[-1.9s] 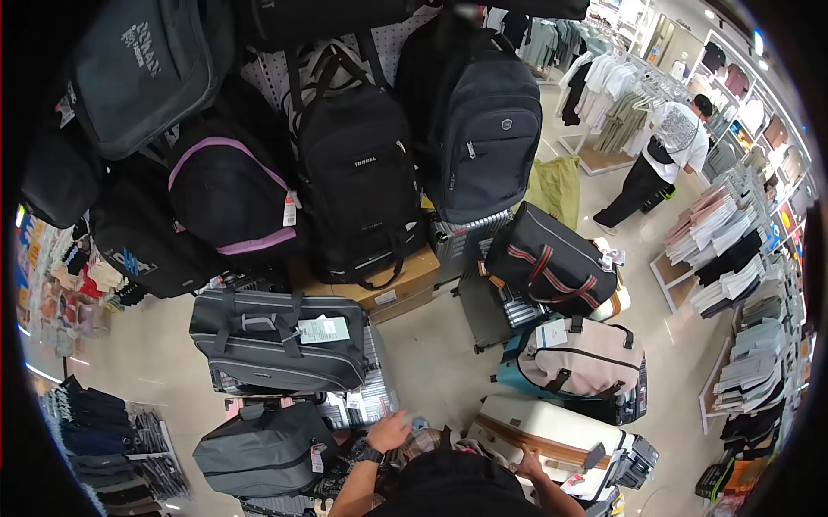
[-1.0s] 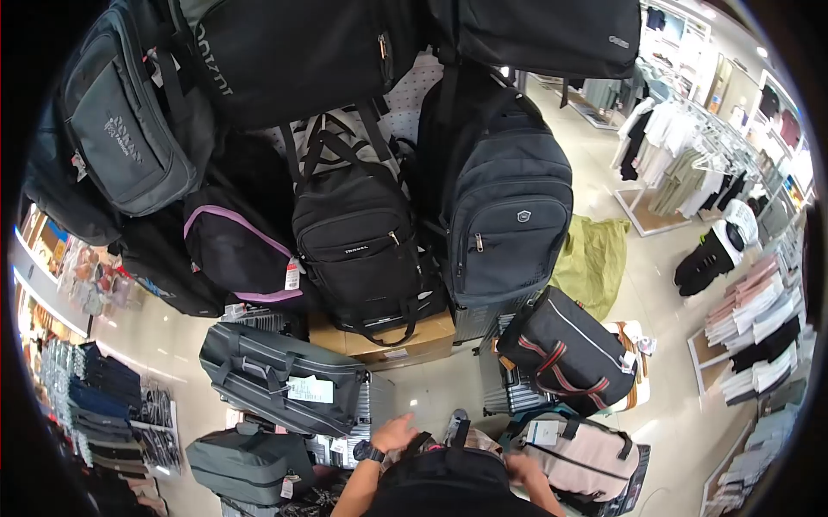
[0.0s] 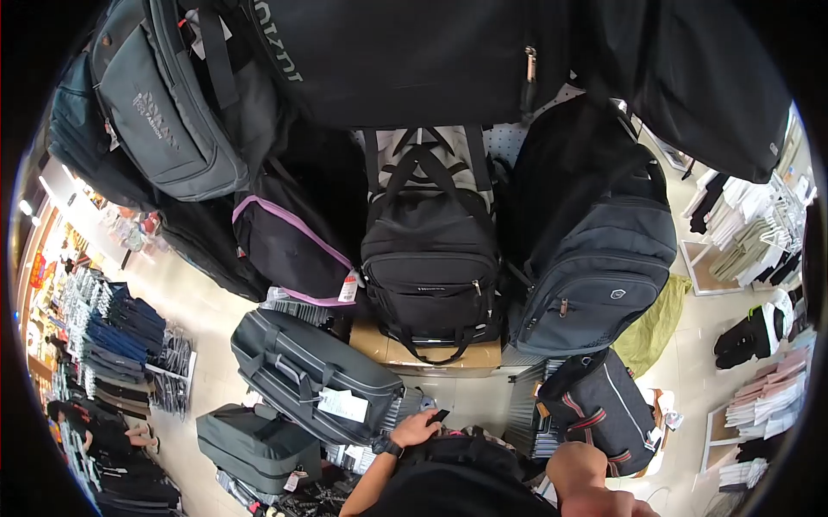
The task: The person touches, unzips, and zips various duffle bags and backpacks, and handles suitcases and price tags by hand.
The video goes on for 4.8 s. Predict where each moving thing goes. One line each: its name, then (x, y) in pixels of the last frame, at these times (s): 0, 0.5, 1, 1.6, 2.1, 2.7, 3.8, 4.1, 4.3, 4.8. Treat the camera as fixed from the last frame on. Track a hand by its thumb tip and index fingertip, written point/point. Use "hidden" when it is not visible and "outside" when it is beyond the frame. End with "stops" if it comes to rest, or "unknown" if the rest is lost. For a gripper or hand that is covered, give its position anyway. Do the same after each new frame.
left hand: (439, 424)/(436, 411) (420, 395)/(420, 382) (405, 336)/(409, 322) (460, 312)/(463, 293) (460, 316)/(459, 305) (464, 311)/(462, 308) (469, 311)/(468, 298) (467, 310)/(467, 299) (465, 311)/(465, 300) (459, 309)/(461, 299)

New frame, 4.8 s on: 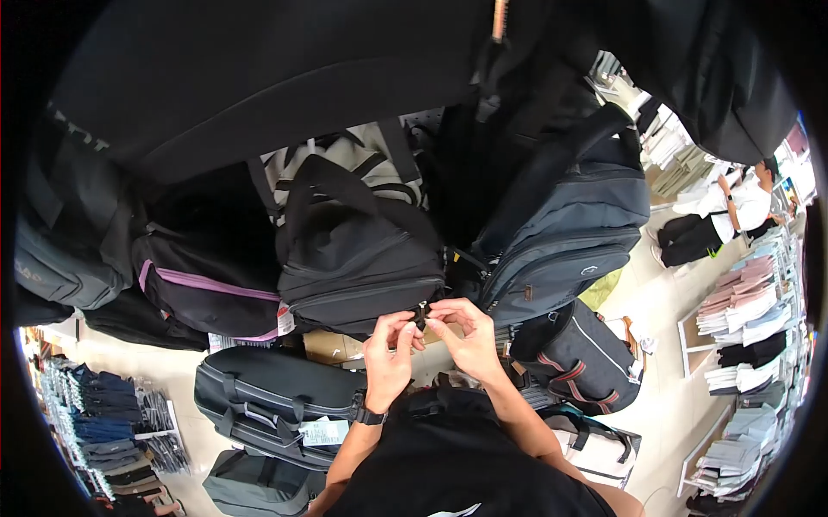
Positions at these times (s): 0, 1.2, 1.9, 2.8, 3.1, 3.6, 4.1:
black travel backpack: (361, 258) (369, 268) (368, 269) (368, 282) stops
left hand: (413, 327)/(412, 315) (438, 338)/(436, 338) (446, 332)/(444, 319) (471, 356)/(458, 346) (501, 335)/(491, 319) (525, 325)/(521, 312) (425, 413)/(422, 410)
right hand: (430, 324)/(432, 307) (456, 328)/(458, 318) (488, 336)/(488, 328) (545, 305)/(555, 297) (538, 304)/(545, 300) (548, 310)/(550, 304) (548, 307)/(549, 304)

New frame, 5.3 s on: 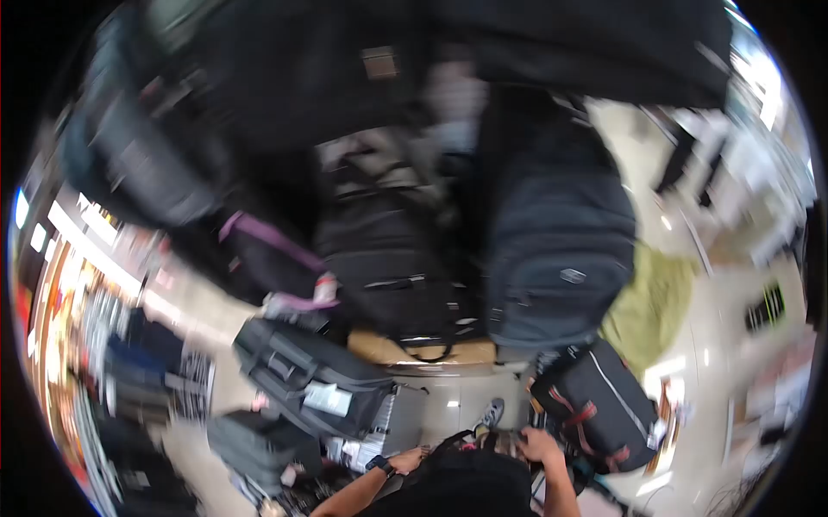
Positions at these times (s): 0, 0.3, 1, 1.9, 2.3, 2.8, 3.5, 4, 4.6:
black travel backpack: (391, 265) (391, 265) (391, 265) (391, 265) (391, 265) (391, 265) (391, 286) (396, 268) (396, 268)
left hand: (419, 463)/(428, 459) (417, 492)/(423, 487) outside/(405, 507) (423, 471)/(414, 448) (415, 471)/(414, 448) (400, 471)/(406, 455) (386, 476)/(390, 468) (364, 482)/(370, 470) (361, 470)/(370, 463)
right hand: (516, 443)/(521, 435) (523, 466)/(526, 459) (501, 452)/(503, 448) (474, 295)/(469, 297) (482, 281)/(472, 292) (428, 292)/(446, 271) (441, 288)/(443, 286) (378, 308)/(383, 304) unknown

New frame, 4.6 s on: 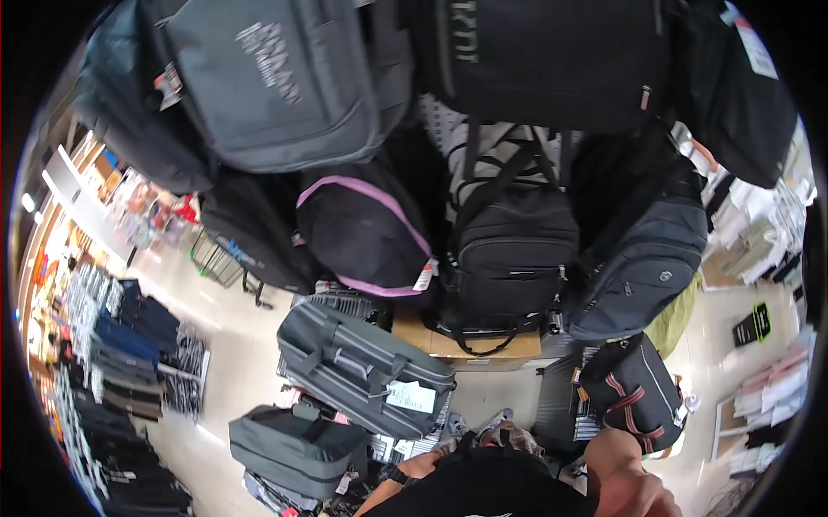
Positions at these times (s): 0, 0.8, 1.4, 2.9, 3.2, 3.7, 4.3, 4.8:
black travel backpack: (511, 261) (511, 261) (511, 261) (526, 254) (522, 251) (525, 252) (528, 253) (530, 246)
left hand: (438, 470)/(443, 461) (457, 446)/(462, 435) (514, 320)/(525, 294) (532, 174)/(519, 147) (526, 172)/(514, 158) (527, 173)/(518, 164) (528, 173)/(518, 167) (502, 323)/(485, 302)

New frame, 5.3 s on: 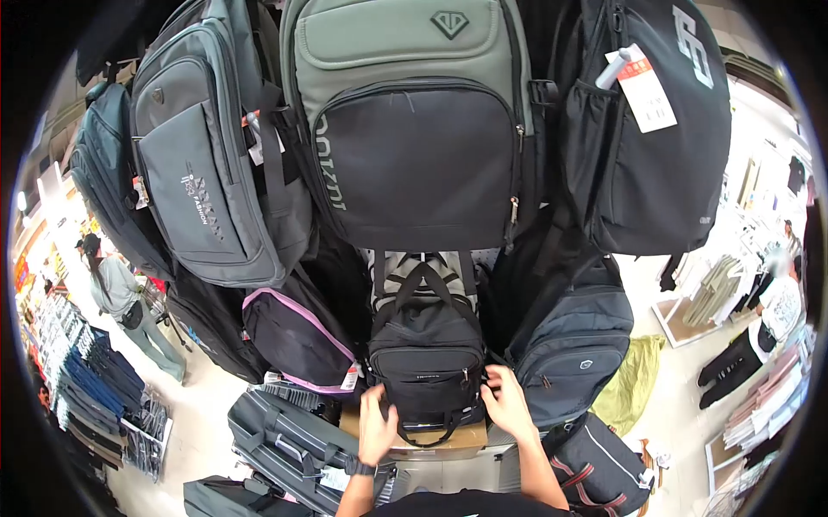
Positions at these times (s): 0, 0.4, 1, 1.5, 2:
left hand: (393, 412)/(382, 392) (386, 390)/(367, 371) (392, 395)/(378, 381) (398, 408)/(375, 387) (395, 419)/(377, 400)
right hand: (484, 390)/(492, 372) (465, 398)/(484, 371) (468, 397)/(492, 374) (476, 400)/(485, 394) (481, 406)/(483, 402)

